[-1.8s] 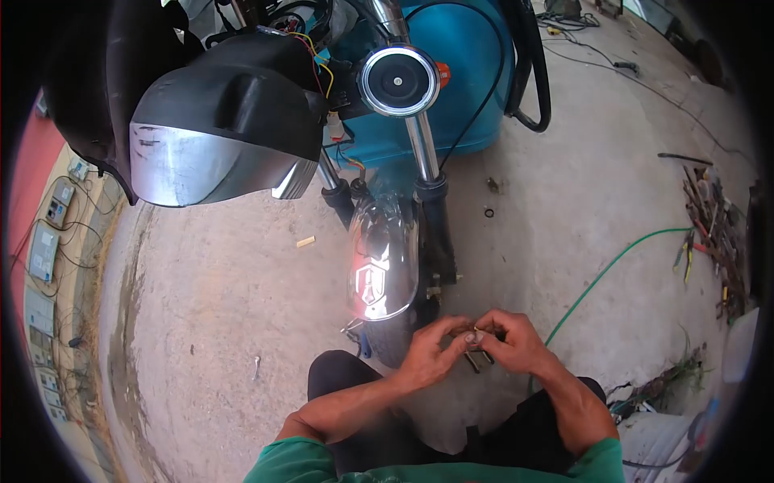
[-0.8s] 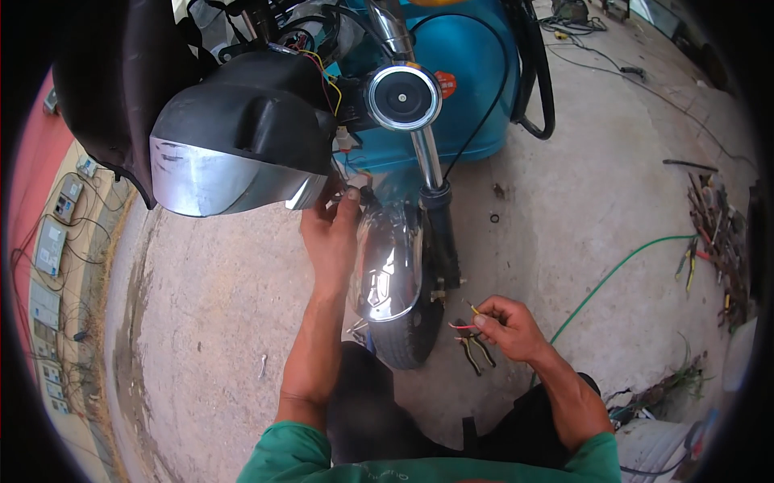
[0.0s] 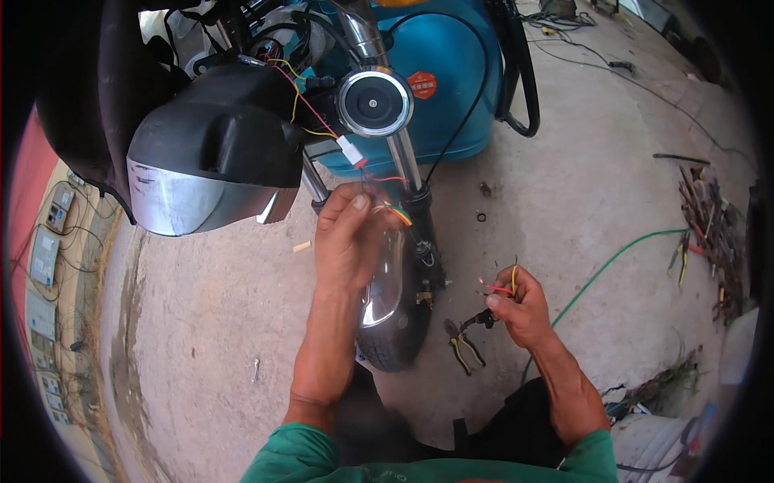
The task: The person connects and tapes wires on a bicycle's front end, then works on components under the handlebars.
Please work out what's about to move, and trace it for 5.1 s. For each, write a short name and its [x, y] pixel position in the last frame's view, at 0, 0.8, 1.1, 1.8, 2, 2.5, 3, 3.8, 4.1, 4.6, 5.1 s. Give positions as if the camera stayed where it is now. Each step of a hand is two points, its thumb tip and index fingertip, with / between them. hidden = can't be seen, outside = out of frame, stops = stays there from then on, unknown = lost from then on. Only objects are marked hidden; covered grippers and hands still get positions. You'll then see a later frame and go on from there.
black switch with red, yellow and black leads: [498, 304] [431, 251] [431, 250] [429, 250] [426, 253] [415, 265] [417, 259] [429, 277] [426, 271] [434, 253] [437, 251]
left hand: [360, 200]/[368, 191] [361, 219]/[363, 206] [368, 214]/[371, 206] [367, 215]/[371, 207] [367, 213]/[371, 206] [358, 215]/[366, 207] [380, 225]/[383, 225] [379, 233]/[371, 222] [351, 243]/[340, 231] [383, 229]/[381, 223] [393, 229]/[391, 219]
right hand: [489, 300]/[495, 288] [388, 255]/[403, 232] [391, 244]/[404, 227] [387, 248]/[410, 244] [386, 248]/[410, 250] [390, 245]/[398, 247] [396, 241]/[402, 243] [405, 232]/[399, 233] [408, 230]/[405, 219] [407, 236]/[411, 226] [403, 240]/[410, 231]

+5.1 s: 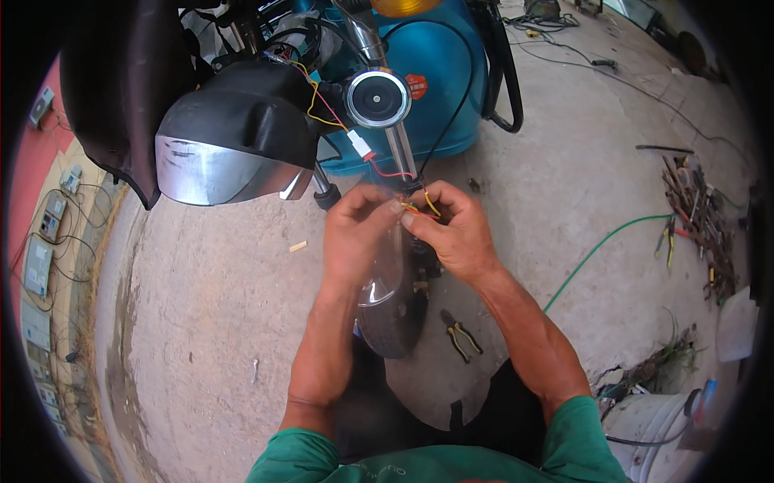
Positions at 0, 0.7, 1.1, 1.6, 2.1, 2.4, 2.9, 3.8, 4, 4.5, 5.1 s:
black switch with red, yellow and black leads: [435, 225] [435, 228] [448, 220] [441, 236] [450, 239] [441, 237] [454, 220] [409, 188] [405, 201] [413, 199] [392, 234]
white plug connector with colored wires: [360, 145] [366, 141] [368, 141] [369, 141] [372, 139] [371, 140] [375, 141] [347, 146] [344, 145] [356, 147] [337, 153]
left hand: [395, 206]/[394, 199] [390, 194]/[408, 181] [404, 197]/[397, 198] [401, 196]/[400, 197] [385, 190]/[386, 189] [397, 194]/[391, 177] [408, 199]/[408, 193] [365, 187]/[374, 174] [361, 168]/[373, 172] [369, 176]/[375, 176] [363, 208]/[358, 206]
right hand: [405, 215]/[410, 208] [421, 198]/[412, 202] [417, 213]/[426, 210] [428, 195]/[428, 203] [433, 194]/[426, 202] [426, 199]/[425, 201] [425, 207]/[432, 206] [407, 201]/[404, 208] [399, 212]/[410, 207] [422, 206]/[434, 202] [397, 211]/[392, 225]

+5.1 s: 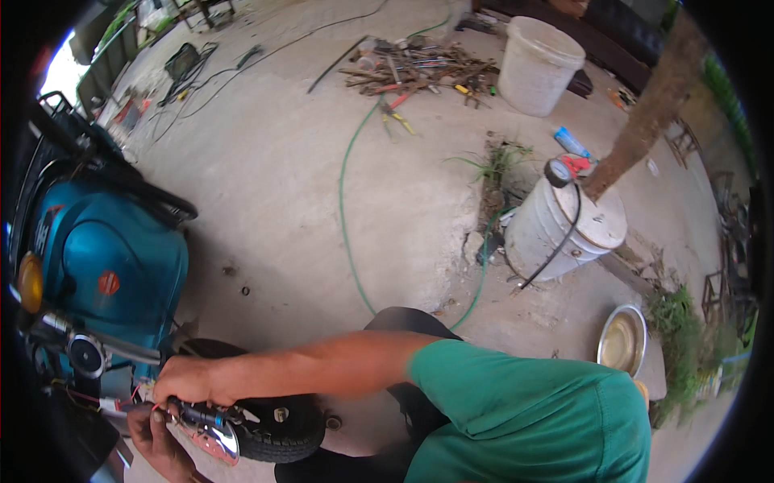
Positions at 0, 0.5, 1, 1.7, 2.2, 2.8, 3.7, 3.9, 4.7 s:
black switch with red, yellow and black leads: [181, 411] [203, 400] [202, 396] [204, 402] [206, 402] [205, 402] [206, 406] [207, 409] [313, 364]
white plug connector with colored wires: [111, 406] [115, 398] [117, 391] [120, 396] [118, 391] [116, 396] [117, 392] [117, 392] hidden
left hand: [155, 414]/[155, 414] [169, 411]/[163, 409] [157, 399]/[170, 397] [172, 411]/[169, 418] [161, 407]/[174, 407] [166, 413]/[162, 416] [152, 400]/[153, 397] [155, 401]/[155, 400] [160, 399]/[160, 399]
right hand: [162, 401]/[170, 410] [166, 394]/[177, 406] [170, 392]/[178, 400] [174, 400]/[182, 402] [175, 400]/[181, 400] [171, 396]/[179, 403] [180, 400]/[187, 398] [181, 402]/[190, 400] [304, 370]/[308, 365]

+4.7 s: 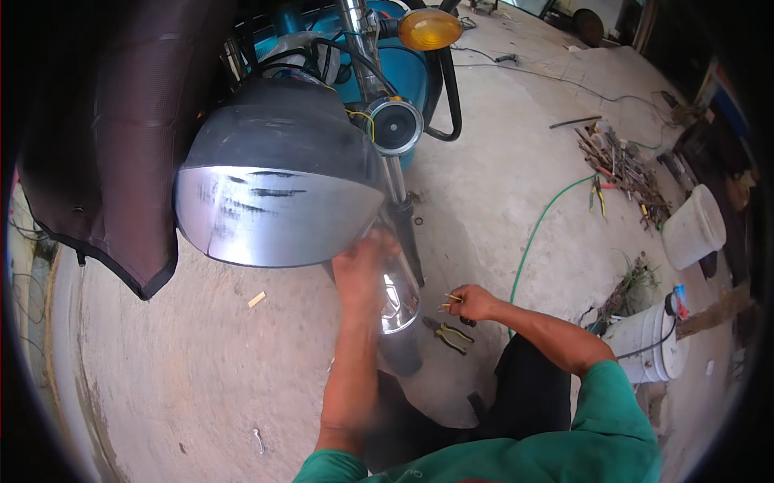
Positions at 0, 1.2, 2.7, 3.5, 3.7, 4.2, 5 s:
black switch with red, yellow and black leads: [460, 308] [417, 226] [454, 204] [433, 224] [439, 221] [439, 218] [429, 225]
white plug connector with colored wires: hidden [360, 199] [391, 183] [386, 186] [388, 183] [400, 174] [404, 168]
left hand: [374, 231]/[374, 231] [381, 253]/[377, 254] [386, 243]/[380, 242] [400, 223]/[396, 221] [397, 222]/[394, 218] [421, 241]/[404, 210] [406, 240]/[396, 201]
right hand: [450, 307]/[451, 306] [400, 234]/[400, 239] [438, 203]/[432, 208] [413, 234]/[407, 235] [432, 219]/[424, 220] [431, 221]/[424, 218] [415, 229]/[411, 225]

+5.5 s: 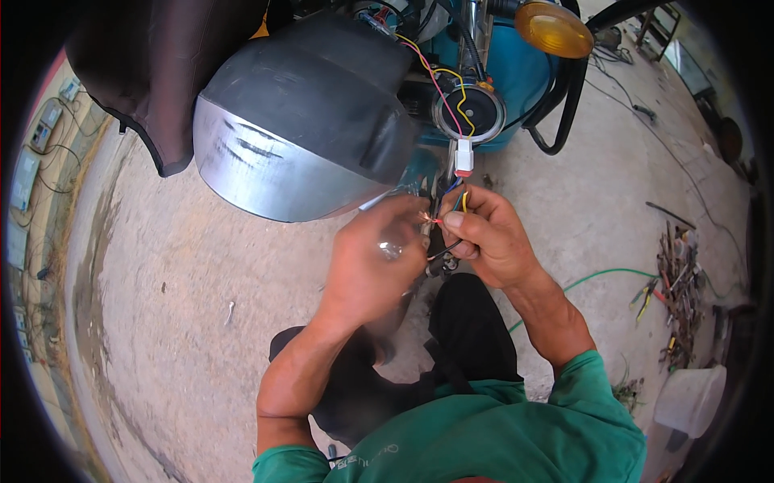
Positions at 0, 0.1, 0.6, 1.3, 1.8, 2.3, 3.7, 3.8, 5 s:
black switch with red, yellow and black leads: [456, 232] [456, 232] [465, 230] [480, 229] [481, 231] [472, 237] [477, 230] [477, 234] [485, 246]
white plug connector with colored wires: [463, 157] [460, 159] [468, 157] [464, 160] [454, 167] [446, 169] [456, 163] [455, 166] [449, 169]
left hand: [415, 235]/[420, 201] [423, 239]/[424, 214] [431, 230]/[434, 225] [442, 236]/[441, 229] [438, 233]/[436, 232] [425, 233]/[429, 241] [447, 241]/[441, 229] [437, 229]/[431, 239] [452, 226]/[454, 237]
right hand: [450, 213]/[447, 211] [450, 214]/[447, 212] [458, 216]/[454, 208] [459, 232]/[459, 220] [456, 237]/[457, 225] [447, 243]/[448, 233] [456, 235]/[454, 230] [454, 239]/[455, 233] [475, 245]/[470, 239]

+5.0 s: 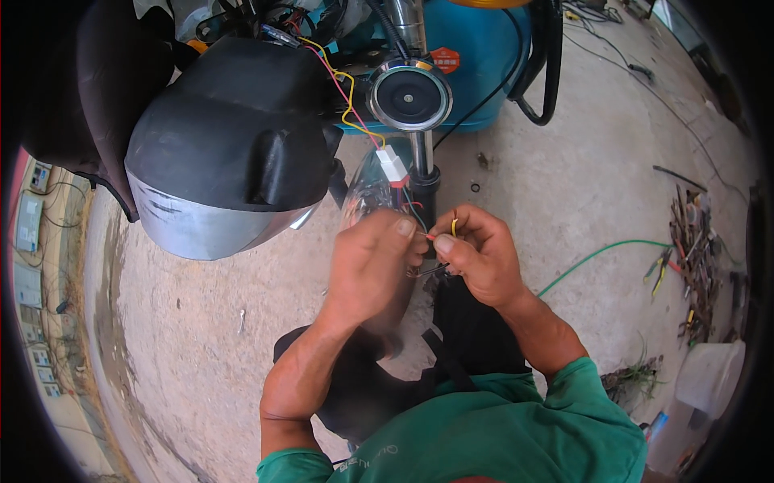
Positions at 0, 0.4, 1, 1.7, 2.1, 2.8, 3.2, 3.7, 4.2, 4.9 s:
black switch with red, yellow and black leads: [451, 243] [451, 244] [449, 247] [445, 259] [460, 252] [469, 251] [471, 233] [465, 247] [451, 229] [457, 231]
left hand: [407, 227]/[415, 237] [419, 241]/[415, 218] [421, 240]/[420, 234] [416, 228]/[418, 240] [397, 217]/[397, 201] [403, 221]/[404, 215] [381, 235]/[381, 231] [384, 241]/[382, 236] [398, 251]/[399, 239] [397, 249]/[393, 243]
right hand: [439, 243]/[434, 236] [441, 242]/[434, 234] [436, 252]/[439, 239] [449, 252]/[444, 240] [463, 238]/[456, 232] [475, 237]/[466, 228] [475, 236]/[475, 220] [456, 266]/[451, 248] [442, 237]/[443, 224] [434, 237]/[444, 222]

